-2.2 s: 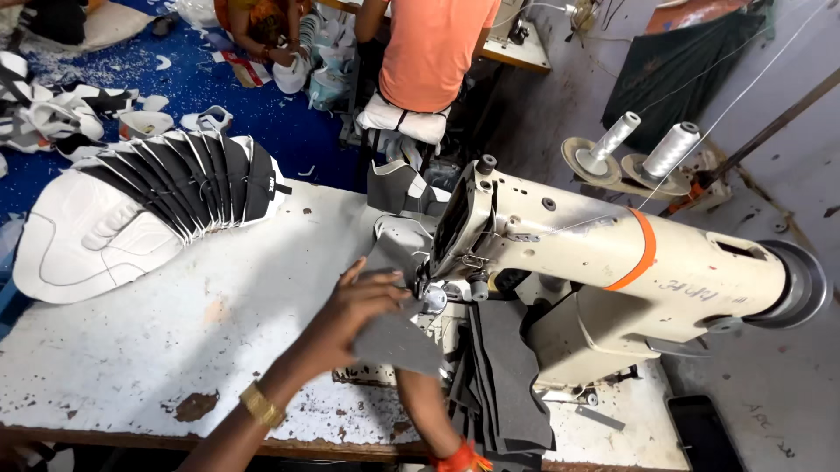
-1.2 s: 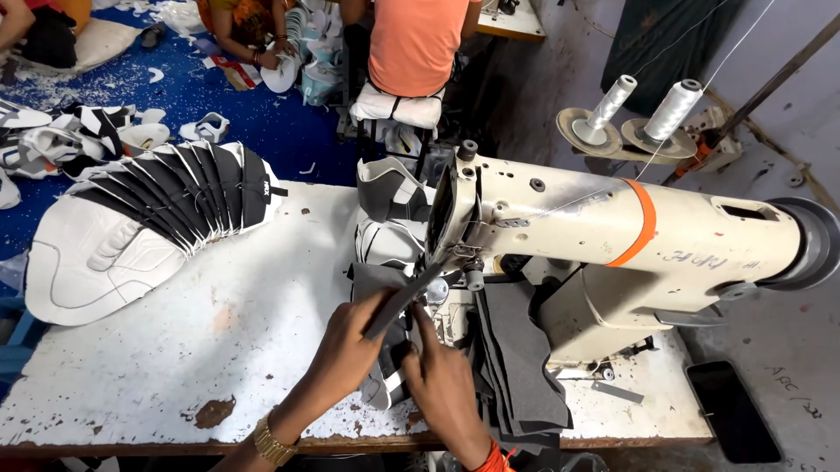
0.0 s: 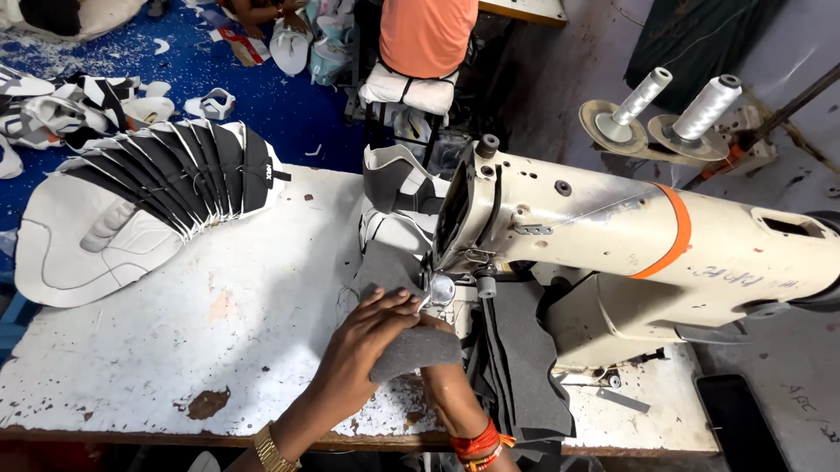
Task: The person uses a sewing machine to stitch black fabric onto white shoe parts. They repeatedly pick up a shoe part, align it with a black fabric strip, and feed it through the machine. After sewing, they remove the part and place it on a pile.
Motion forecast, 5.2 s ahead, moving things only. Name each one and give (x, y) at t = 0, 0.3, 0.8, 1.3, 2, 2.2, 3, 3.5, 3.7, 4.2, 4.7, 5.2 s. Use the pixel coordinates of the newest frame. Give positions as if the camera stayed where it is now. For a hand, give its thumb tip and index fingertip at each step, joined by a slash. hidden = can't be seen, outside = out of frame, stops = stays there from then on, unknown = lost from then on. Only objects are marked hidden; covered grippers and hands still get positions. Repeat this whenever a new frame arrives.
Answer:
black and white shoe upper: (391, 256) (390, 253) (388, 247) (390, 251) (397, 251) (396, 261) (396, 291) (392, 293) (392, 302) (394, 324) (401, 322) (403, 311)
dark grey fabric lining piece: (404, 321) (409, 319) (414, 317) (417, 308) (412, 295) (402, 287) (399, 255) (384, 247) (379, 252) (372, 252) (371, 252) (382, 257)
sewing machine handwheel: (824, 260) (824, 260) (824, 260) (824, 260) (824, 260) (824, 260) (824, 260) (824, 260) (824, 260) (824, 260) (824, 260) outside
left hand: (413, 356)/(417, 318) (405, 353)/(418, 312) (426, 372)/(428, 321) (429, 344)/(436, 315) (396, 309)/(415, 302) (408, 334)/(419, 317) (395, 306)/(406, 302) (398, 296)/(402, 293) (400, 307)/(405, 297) (401, 302)/(406, 284) (403, 300)/(408, 283) (405, 301)/(398, 261)
right hand: (412, 324)/(396, 321) (424, 322)/(418, 310) (443, 336)/(430, 330) (449, 317)/(444, 307) (435, 346)/(441, 320) (412, 352)/(419, 356) (396, 319)/(385, 337) (402, 307)/(386, 316) (403, 317)/(390, 323) (422, 308)/(423, 307) (421, 310)/(423, 313) outside

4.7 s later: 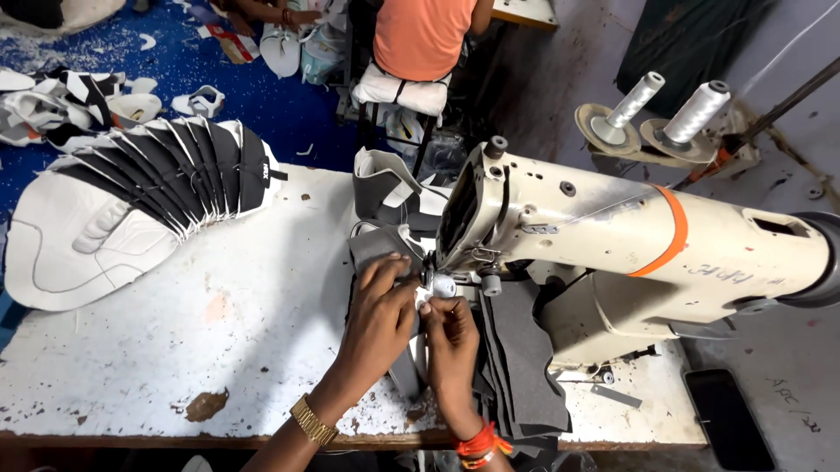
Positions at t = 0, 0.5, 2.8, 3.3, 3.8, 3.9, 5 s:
black and white shoe upper: (407, 321) (409, 311) (399, 237) stops
black and white shoe upper: hidden hidden (327, 323) (326, 317) (345, 330) (338, 337) (378, 313)
dark grey fabric lining piece: hidden hidden hidden hidden (392, 403) (412, 406) (400, 416)
sewing machine handwheel: (819, 260) (839, 274) hidden hidden hidden hidden hidden
left hand: (411, 300)/(415, 283) (411, 301)/(404, 261) (337, 351)/(324, 325) (348, 324)/(316, 292) (352, 341)/(321, 317) (346, 346)/(336, 334) (399, 371)/(400, 346)
right hand: (427, 309)/(428, 312) outside unknown

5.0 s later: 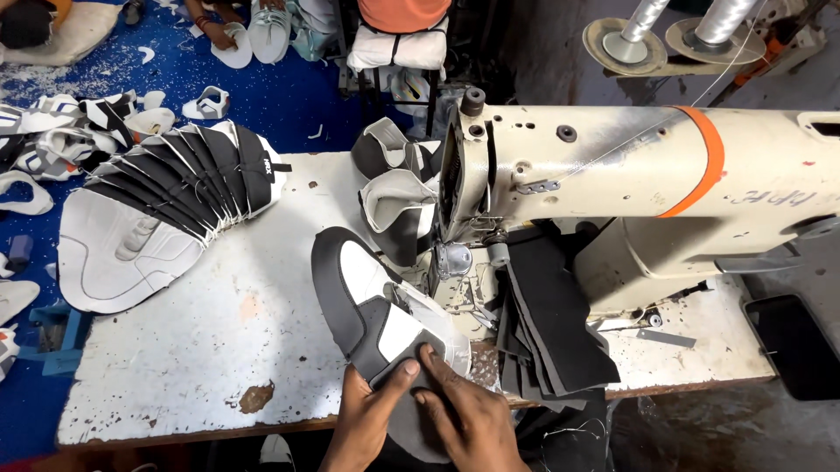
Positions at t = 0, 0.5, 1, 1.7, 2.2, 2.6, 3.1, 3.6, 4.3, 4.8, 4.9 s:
black and white shoe upper: (381, 308) (398, 252) (409, 230) (410, 223) (400, 220) (390, 223) (388, 232) (393, 234) (418, 289) (430, 316) (429, 316)
dark grey fabric lining piece: (417, 413) (413, 360) (392, 325) (389, 327) (392, 338) (401, 343) (418, 346) (411, 342) (440, 348) (434, 357) (433, 356)
left hand: (410, 367)/(410, 338) (419, 302)/(420, 284) (421, 278)/(425, 250) (417, 275)/(417, 240) (414, 270)/(421, 248) (412, 271)/(414, 249) (415, 278)/(416, 258) (413, 280)/(415, 265) (410, 313)/(382, 291) (413, 398)/(458, 341) (413, 383)/(458, 345)
right hand: (424, 400)/(429, 353) (443, 311)/(434, 301) (442, 292)/(440, 276) (684, 307)/(708, 279) outside outside outside outside (481, 341)/(477, 336) (488, 361)/(484, 346) (490, 362)/(479, 347)

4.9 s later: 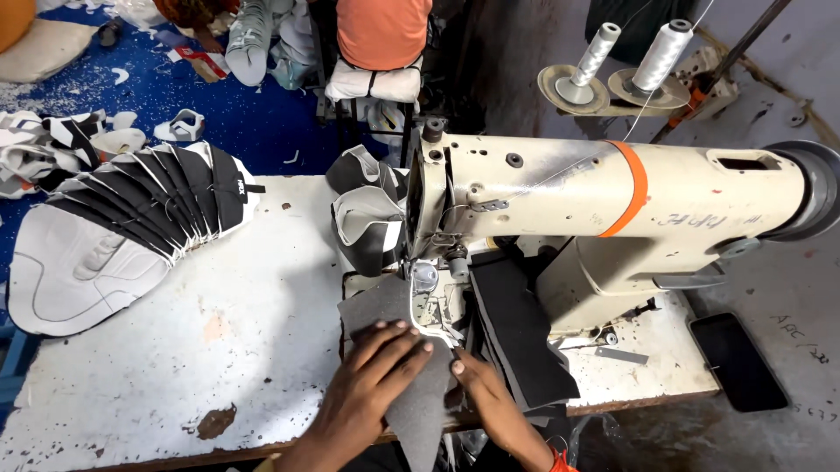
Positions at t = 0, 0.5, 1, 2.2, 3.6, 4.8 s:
black and white shoe upper: (400, 321) (417, 332) (417, 308) (376, 298) (367, 298) (388, 357)
dark grey fabric lining piece: (404, 361) (405, 355) (408, 340) (397, 326) (329, 287) (371, 298)
left hand: (384, 384)/(427, 345) (399, 375)/(425, 342) (399, 349)/(424, 313) (391, 323)/(412, 306) (353, 291)/(366, 278) (395, 347)/(395, 297)
right hand: (459, 367)/(450, 354) (437, 380)/(432, 355) (441, 348)/(434, 327) (418, 335)/(407, 324) (365, 292)/(348, 298) (403, 350)/(426, 301)

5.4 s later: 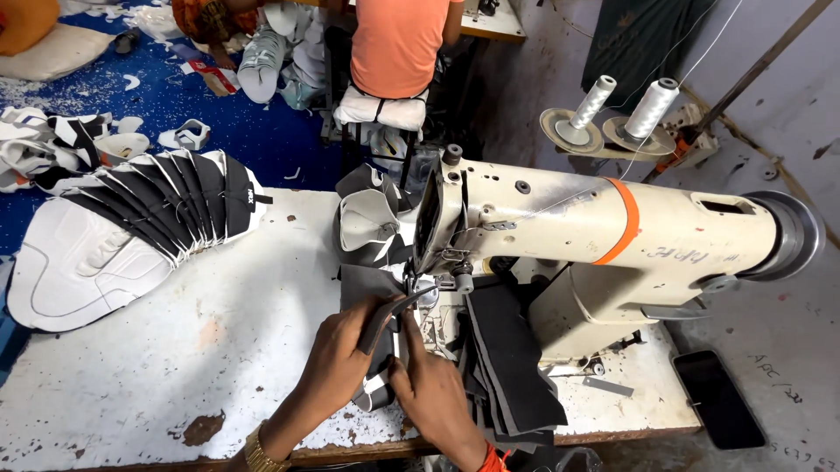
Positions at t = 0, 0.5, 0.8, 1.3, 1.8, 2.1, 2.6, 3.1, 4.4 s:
black and white shoe upper: (381, 367) (383, 358) (375, 329) (367, 326) (379, 336) (383, 335) (379, 324) (386, 323) (381, 307)
dark grey fabric lining piece: (378, 299) (380, 306) (385, 322) (389, 318) (393, 319) (401, 315) (392, 298) (390, 284) (374, 257)
left hand: (384, 318)/(393, 298) (384, 337)/(401, 309) (393, 365)/(402, 339) (390, 362)/(403, 323) (391, 360)/(406, 320) (414, 370)/(418, 320) (374, 328)/(390, 309) (393, 329)/(406, 320) (381, 303)/(391, 293)
right hand: (395, 365)/(417, 306) (389, 360)/(417, 322) (397, 346)/(383, 345) (398, 334)/(387, 332) (425, 349)/(412, 330) (437, 326)/(426, 314) (414, 323)/(409, 310) (409, 352)/(413, 331) (383, 318)/(370, 325)

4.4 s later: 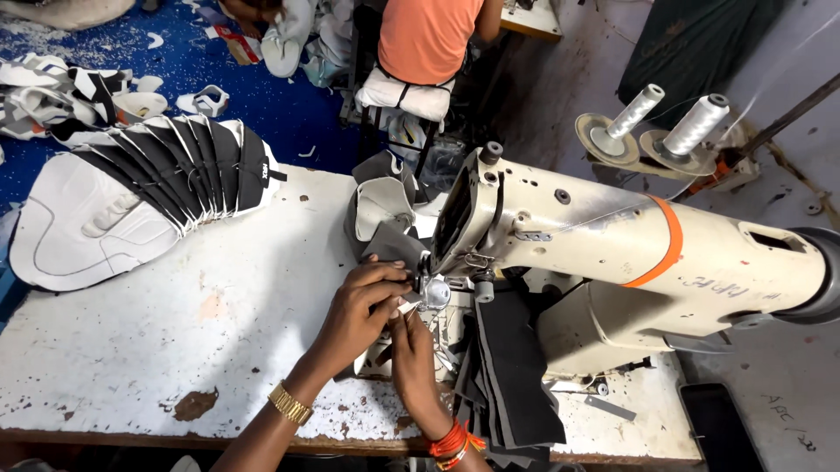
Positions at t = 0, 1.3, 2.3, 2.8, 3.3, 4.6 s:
black and white shoe upper: (396, 302) (398, 343) (398, 322) (408, 320) (405, 312) (400, 237)
dark grey fabric lining piece: (394, 249) (369, 270) (376, 254) (398, 258) (401, 245) hidden
left hand: (398, 298)/(408, 289) (401, 299)/(401, 285) (404, 296)/(404, 272) (407, 288)/(369, 243) (417, 272)/(416, 251) (401, 314)/(393, 267)
right hand: (396, 312)/(383, 318) (420, 318)/(417, 312) outside/(830, 291) outside/(828, 286) outside/(836, 280) outside

